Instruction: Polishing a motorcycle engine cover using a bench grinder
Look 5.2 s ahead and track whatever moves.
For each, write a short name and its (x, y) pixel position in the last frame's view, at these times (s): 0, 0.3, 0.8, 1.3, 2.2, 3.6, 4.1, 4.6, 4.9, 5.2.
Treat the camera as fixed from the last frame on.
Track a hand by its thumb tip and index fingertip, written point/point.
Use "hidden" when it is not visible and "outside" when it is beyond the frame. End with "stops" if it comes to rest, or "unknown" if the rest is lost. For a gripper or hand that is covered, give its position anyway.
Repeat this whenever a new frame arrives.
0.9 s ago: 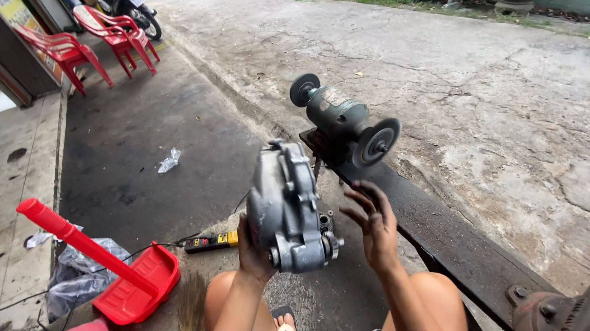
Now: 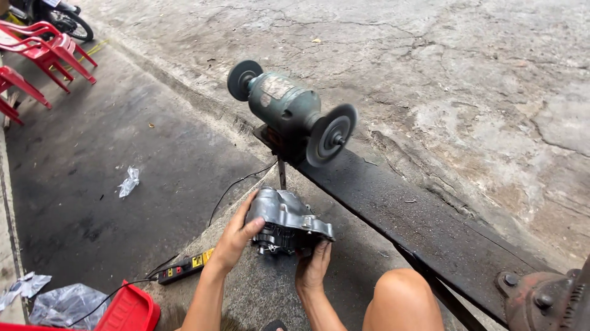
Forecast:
silver motorcycle engine cover: (288, 223) (290, 203) (298, 190) (299, 192) (302, 198) (313, 207) (297, 209) (287, 208) stops
left hand: (263, 225)/(258, 189) (263, 183)/(273, 167) (279, 170)/(282, 152) (276, 166)/(283, 156) (264, 165)/(277, 168) (283, 165)/(291, 173) (273, 154)/(284, 165) (282, 163)/(261, 157) (284, 167)/(264, 157) (277, 166)/(260, 159)
right hand: (324, 245)/(322, 221) (310, 240)/(314, 229) (316, 229)/(312, 219) (317, 231)/(322, 222) (313, 229)/(327, 221) (329, 234)/(341, 229) (329, 235)/(315, 233) (320, 224)/(306, 231) (318, 226)/(304, 227) (319, 222)/(306, 224)

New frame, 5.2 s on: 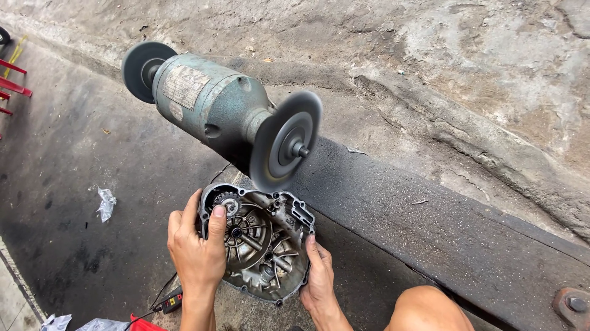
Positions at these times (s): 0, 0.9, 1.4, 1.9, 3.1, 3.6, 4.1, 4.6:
silver motorcycle engine cover: (258, 242) (247, 229) (262, 222) (268, 221) (267, 246) (263, 240) (276, 236) (243, 237)
left hand: (220, 207)/(199, 192) (192, 234)/(201, 183) (241, 198)/(224, 172) (243, 186)/(227, 168) (211, 208)/(209, 186) (205, 205)/(199, 185) (230, 198)/(221, 178) (176, 219)/(171, 198)
right hand: (309, 239)/(293, 244) (286, 274)/(288, 250) (294, 265)/(301, 243) (300, 251)/(310, 231) (338, 252)/(319, 240) (336, 241)/(316, 234) (350, 243)/(333, 241) (307, 232)/(299, 220)

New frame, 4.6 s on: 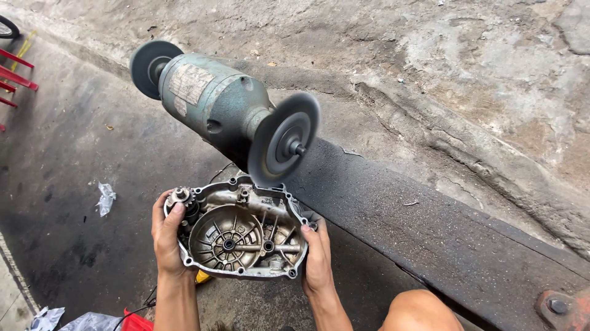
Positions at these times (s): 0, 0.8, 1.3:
left hand: (179, 209)/(175, 190) (185, 216)/(177, 191) (187, 220)/(172, 196)
right hand: (302, 228)/(296, 216) (304, 241)/(300, 220) (306, 238)/(298, 214)

